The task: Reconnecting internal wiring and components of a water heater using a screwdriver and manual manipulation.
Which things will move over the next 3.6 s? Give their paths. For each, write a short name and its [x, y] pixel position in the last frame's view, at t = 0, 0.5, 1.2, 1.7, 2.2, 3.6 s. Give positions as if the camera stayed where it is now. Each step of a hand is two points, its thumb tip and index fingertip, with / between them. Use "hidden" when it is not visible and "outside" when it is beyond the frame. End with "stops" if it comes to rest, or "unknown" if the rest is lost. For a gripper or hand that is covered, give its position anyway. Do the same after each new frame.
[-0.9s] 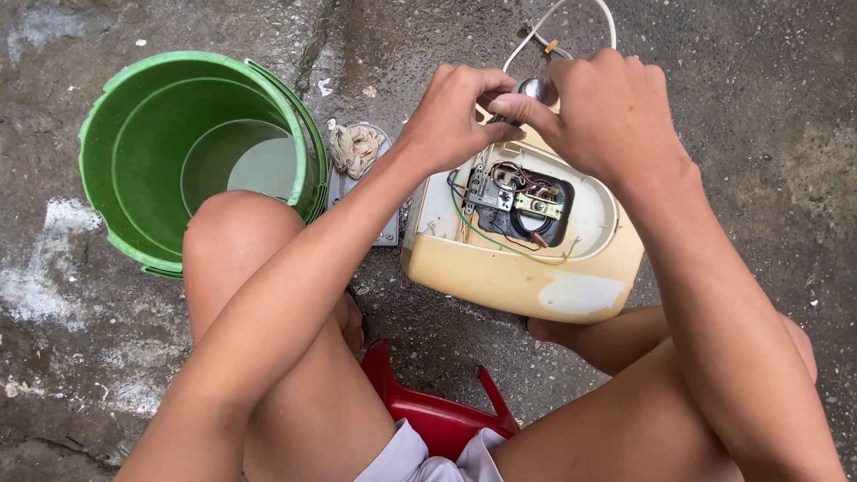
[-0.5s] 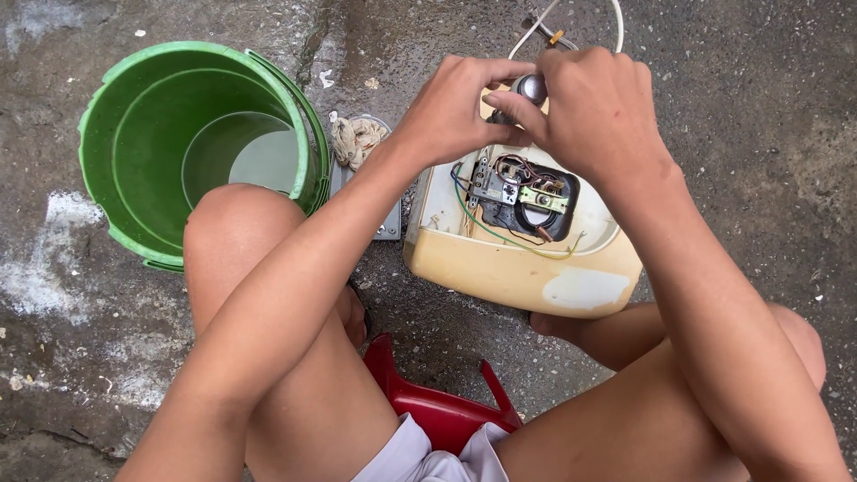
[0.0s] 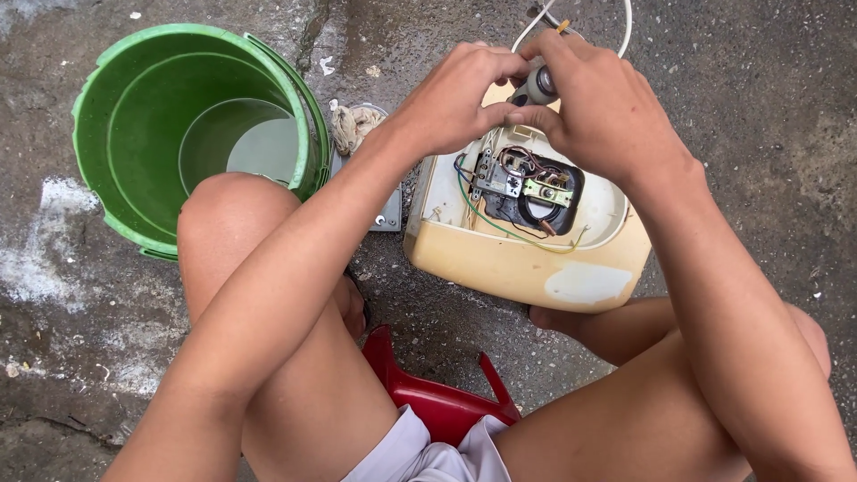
grey and black screwdriver: [532, 91] [531, 100] [534, 114] [540, 107] [542, 170] [527, 160]
left hand: [528, 116]/[518, 96] [469, 144]/[460, 103] [460, 144]/[447, 116] [453, 141]/[442, 107] [452, 165]/[470, 130] [546, 184]/[567, 124]
right hand: [509, 116]/[529, 65] [518, 90]/[541, 77] [534, 96]/[557, 62] [517, 105]/[525, 101] [513, 173]/[523, 162] [509, 187]/[529, 146]

